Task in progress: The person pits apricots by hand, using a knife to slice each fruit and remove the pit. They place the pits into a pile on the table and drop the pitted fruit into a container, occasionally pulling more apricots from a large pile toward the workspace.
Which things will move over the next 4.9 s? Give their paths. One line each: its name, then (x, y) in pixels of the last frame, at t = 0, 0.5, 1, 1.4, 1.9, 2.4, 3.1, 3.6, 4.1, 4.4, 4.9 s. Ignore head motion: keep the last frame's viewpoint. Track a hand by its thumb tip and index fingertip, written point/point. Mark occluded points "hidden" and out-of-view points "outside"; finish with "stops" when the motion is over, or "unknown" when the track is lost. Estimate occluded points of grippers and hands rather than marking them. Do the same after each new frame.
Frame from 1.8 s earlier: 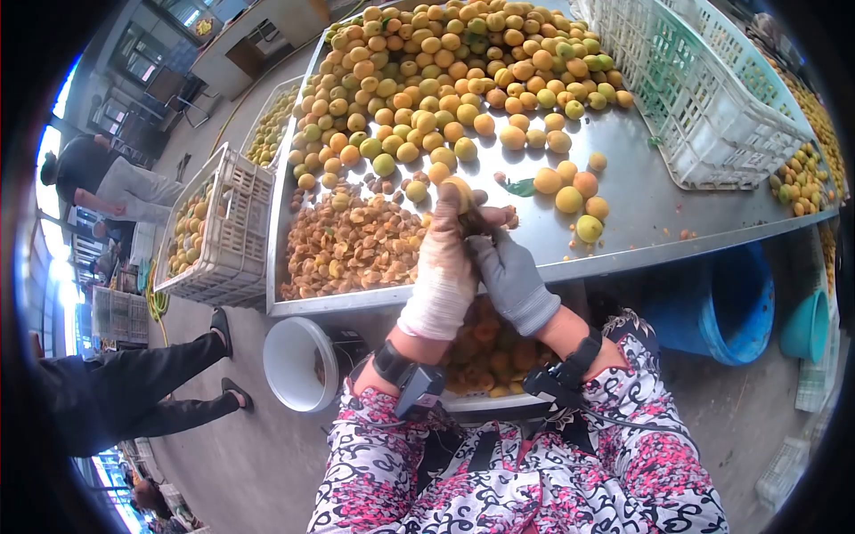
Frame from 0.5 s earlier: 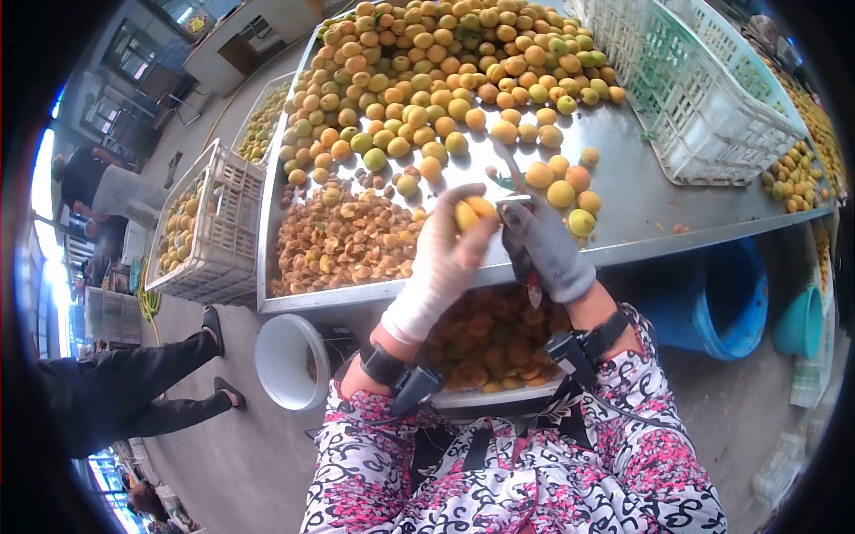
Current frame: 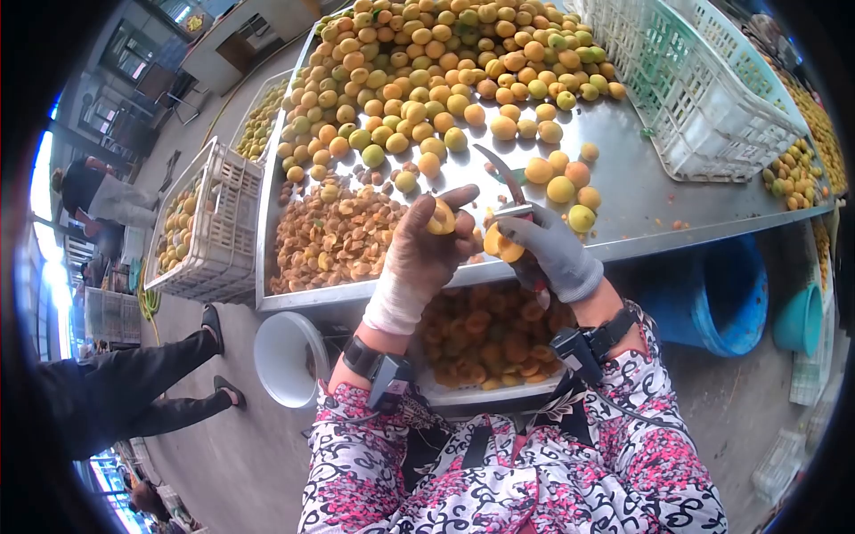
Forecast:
curved knife with red handle: (518, 208) (593, 167) (591, 173) (589, 169) (577, 169) (574, 154) (532, 175) (588, 161) (519, 185) (509, 194) (496, 212)
yellow apricot: (440, 218) (472, 233) (503, 243) (507, 247) (499, 229) (484, 219) (441, 209) hidden hidden hidden hidden
orange apricot: (577, 174) (577, 174) (577, 174) (577, 174) (577, 174) (577, 174) (577, 174) (578, 170) (476, 197) (448, 192) (441, 187)
left hand: (421, 197)/(470, 195) (462, 224)/(497, 211) (494, 213)/(516, 221) (496, 212)/(506, 229) (500, 211)/(506, 211) (510, 231)/(500, 201) (440, 189)/(450, 173) (472, 242)/(481, 221) (489, 218)/(478, 166) (463, 212)/(455, 167) (452, 203)/(448, 164)
right hand: (507, 215)/(498, 226) (566, 156)/(546, 165) (547, 156)/(540, 164) (579, 141)/(568, 179) (573, 139)/(564, 176) (552, 135)/(548, 167) (516, 177)/(531, 183) (573, 168)/(585, 164) (495, 197)/(492, 196) (498, 198)/(490, 207) (481, 226)/(484, 218)

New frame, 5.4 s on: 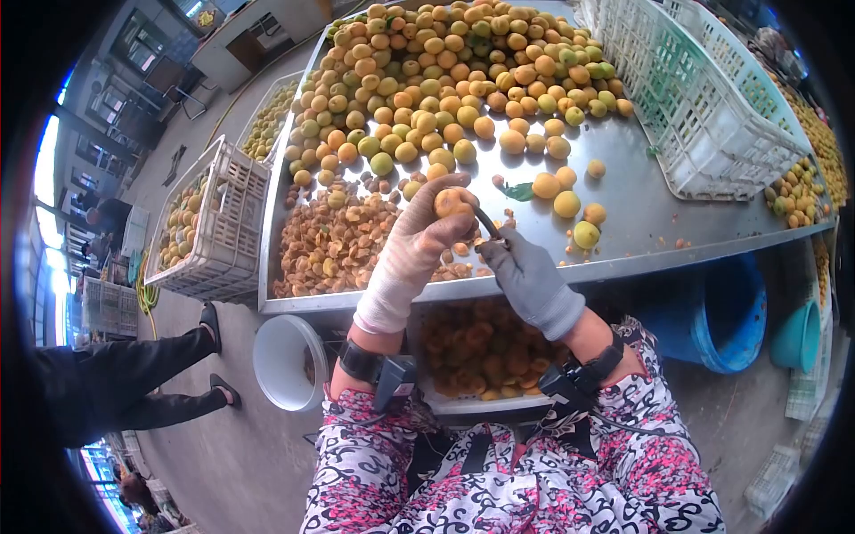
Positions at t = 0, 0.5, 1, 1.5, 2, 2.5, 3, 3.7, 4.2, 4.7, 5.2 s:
curved knife with red handle: (496, 238) (493, 227) (493, 232) (491, 231) (485, 238) (549, 201) (571, 189) (550, 188) (598, 179) (599, 189) (589, 189)
orange apricot: (454, 204) (462, 195) (452, 194) (458, 197) (458, 209) (444, 217) (558, 220) (509, 208) (489, 239) (517, 255) (517, 249)
left hand: (464, 217)/(465, 182) (461, 196)/(466, 177) (445, 186)/(456, 173) (427, 177)/(453, 177) (439, 180)/(466, 195) (420, 198)/(473, 188) (525, 258)/(531, 234) (474, 203)/(499, 195) (483, 208)/(503, 204) (505, 218)/(521, 231) (513, 220)/(519, 218)
right hand: (485, 245)/(486, 241) (485, 228)/(484, 226) (483, 236)/(485, 235) (480, 239)/(486, 235) (470, 246)/(475, 228) (529, 199)/(518, 205) (559, 190)/(568, 191) (526, 197)/(514, 207) (575, 163)/(558, 167) (562, 172)/(555, 171) (565, 162)/(551, 200)

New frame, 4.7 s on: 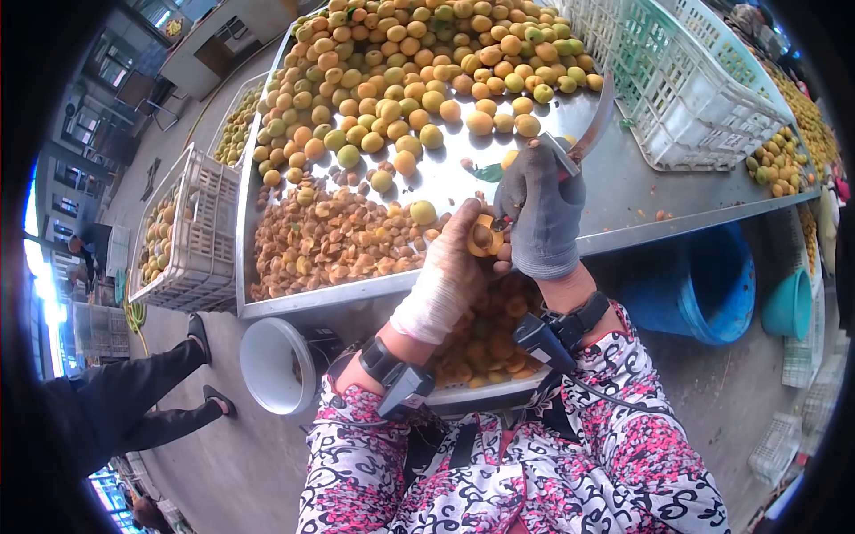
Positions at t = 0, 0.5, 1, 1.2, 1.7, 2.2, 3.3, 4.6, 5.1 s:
curved knife with red handle: (566, 160) (554, 161) (587, 130) (525, 151) (512, 159) (494, 185) (479, 192) (455, 209) (452, 208)
orange apricot: (485, 236) (484, 230) (417, 189) (436, 213) hidden hidden hidden hidden hidden
yellow-orange apricot: (512, 160) (512, 160) (512, 160) (512, 160) (506, 163) (439, 190) (442, 211) (411, 184) (417, 175)
left hand: (472, 199)/(490, 211) (480, 200)/(487, 198) (434, 189)/(427, 160) (444, 210)/(455, 190) (420, 210)/(439, 202) (429, 195)/(450, 164) (429, 204)/(459, 196) (400, 187)/(421, 157) (415, 176)/(422, 156)
right hand: (525, 145)/(517, 145) (526, 134)/(515, 175) (562, 119)/(560, 125) (514, 155)/(524, 152) (514, 166)/(518, 154) (466, 205)/(463, 179) (465, 201)/(470, 212) (441, 222)/(443, 205) (438, 215)/(440, 198)

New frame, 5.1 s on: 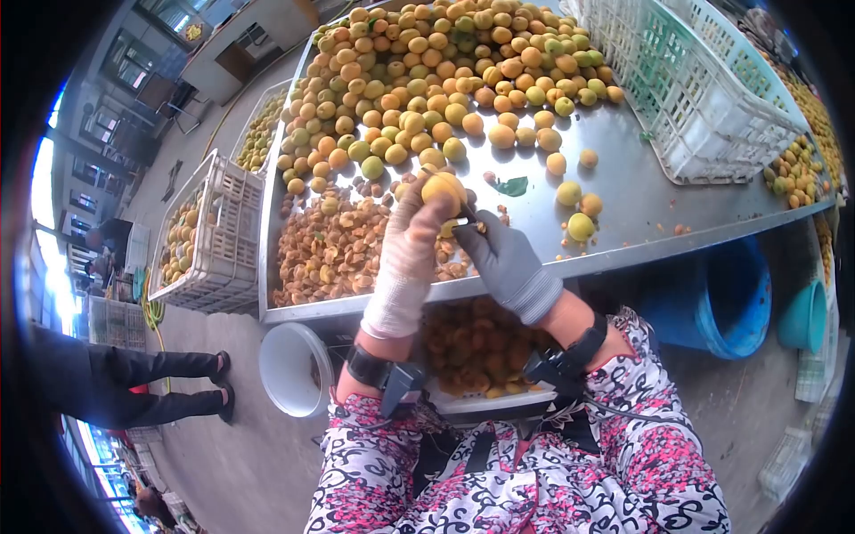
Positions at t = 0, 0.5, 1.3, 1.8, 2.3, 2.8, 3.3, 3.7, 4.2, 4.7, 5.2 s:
curved knife with red handle: (476, 224) (474, 227) (476, 230) (510, 209) (516, 205) (503, 213) (614, 169) (593, 177) (584, 172) (575, 167) (482, 215)
yellow-orange apricot: (442, 195) (441, 197) (444, 199) (427, 204) (485, 227) (431, 219) (495, 252) (511, 262) (506, 250) (485, 222) (447, 219)
left hand: (440, 194)/(446, 173) (420, 185)/(439, 172) (416, 178)/(448, 186) (428, 196)/(435, 184) (500, 238)/(484, 205) (406, 197)/(451, 195) (481, 221)/(520, 243) (503, 227)/(529, 250) (510, 218)/(524, 250) (476, 190)/(502, 212) (426, 191)/(453, 191)
right hand: (461, 232)/(464, 214) (458, 235)/(464, 228) (457, 236)/(466, 207) (482, 217)/(482, 219) (501, 198)/(487, 200) (496, 220)/(478, 231) (604, 141)/(590, 183) (562, 158)/(551, 189) (576, 137)/(567, 183) (562, 136)/(547, 169) (467, 232)/(474, 211)

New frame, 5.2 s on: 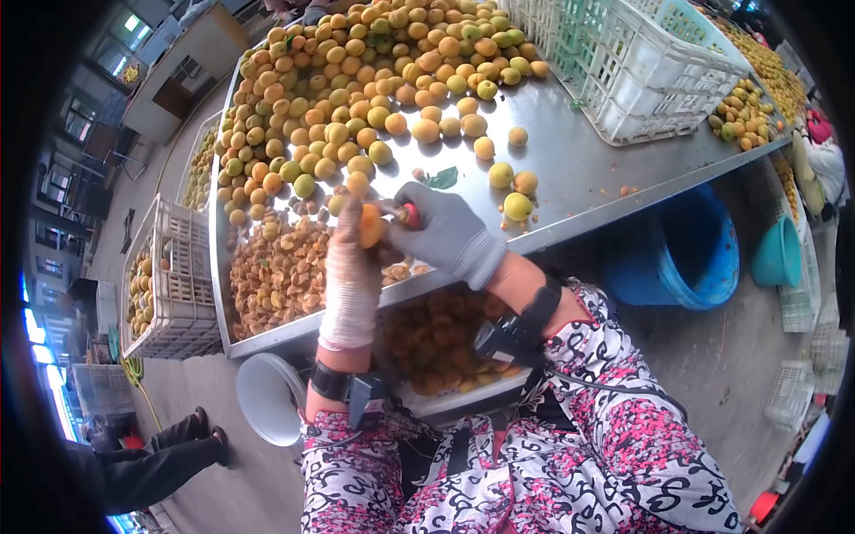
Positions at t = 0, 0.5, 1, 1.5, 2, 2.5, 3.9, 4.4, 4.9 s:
curved knife with red handle: (405, 214) (519, 190) (451, 191) (451, 183) (443, 196) (455, 178) (617, 138) (642, 141) (613, 135)
yellow-orange apricot: (370, 224) (427, 322) hidden hidden hidden hidden hidden hidden hidden
yellow-green apricot: (517, 206) (512, 208) (427, 230) (402, 226) (401, 227) (420, 206) (573, 125) hidden hidden
green apricot: (305, 186) (305, 186) (305, 186) (305, 186) (305, 186) (303, 184) (525, 106) hidden hidden
left hand: (343, 200)/(374, 195) (432, 331)/(442, 293) (439, 250)/(428, 202) (406, 232)/(412, 204) (416, 234)/(412, 207) (326, 190)/(307, 170) (521, 89)/(540, 93) (485, 8)/(501, 19) (409, 98)/(388, 83)
right hand: (391, 233)/(397, 212) (507, 206)/(526, 196) (424, 210)/(429, 217) (428, 203)/(428, 210) (421, 213)/(419, 219) (432, 186)/(429, 194) (599, 124)/(590, 128) (630, 125)/(619, 132) (599, 124)/(588, 135)

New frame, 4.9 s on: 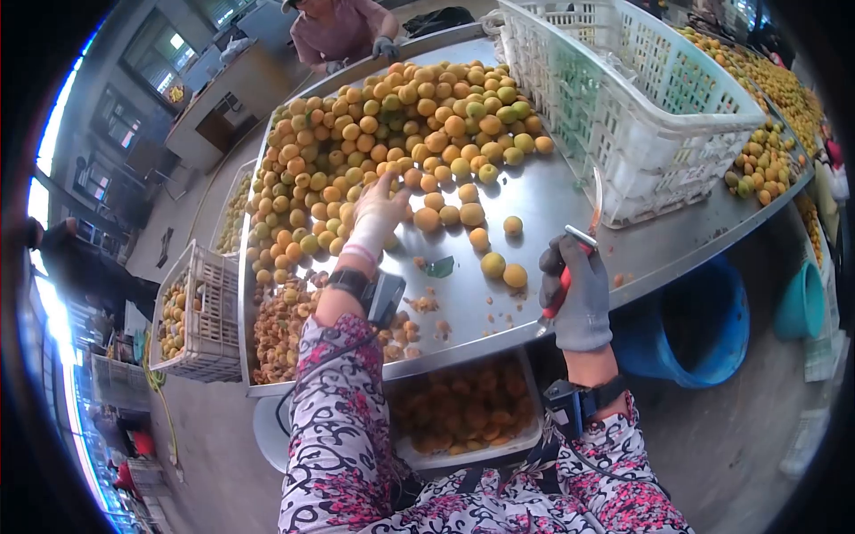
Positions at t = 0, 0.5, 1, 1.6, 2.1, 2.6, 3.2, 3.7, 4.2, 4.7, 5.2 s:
curved knife with red handle: (583, 246) (541, 247) (543, 240) (524, 212) (467, 155) (518, 122) (494, 111) (483, 126) (467, 174) (423, 153) (435, 185)
left hand: (408, 190)/(391, 172) (432, 180)/(418, 171) (318, 216)/(304, 218) (304, 227)/(295, 227) (351, 149)/(336, 137) (398, 175)/(397, 164) (444, 120)/(433, 109) (457, 134)/(446, 128) (385, 179)/(390, 164) (367, 180)/(349, 174) (376, 218)/(375, 198)
right hand: (568, 236)/(557, 246) (528, 239)/(522, 250) (522, 242)/(531, 243) (505, 215)/(515, 216) (452, 162)/(466, 165) (503, 119)/(514, 124) (479, 113)/(492, 116) (468, 132)/(476, 138) (442, 183)/(464, 192) (408, 163)/(425, 164) (418, 197)/(437, 203)

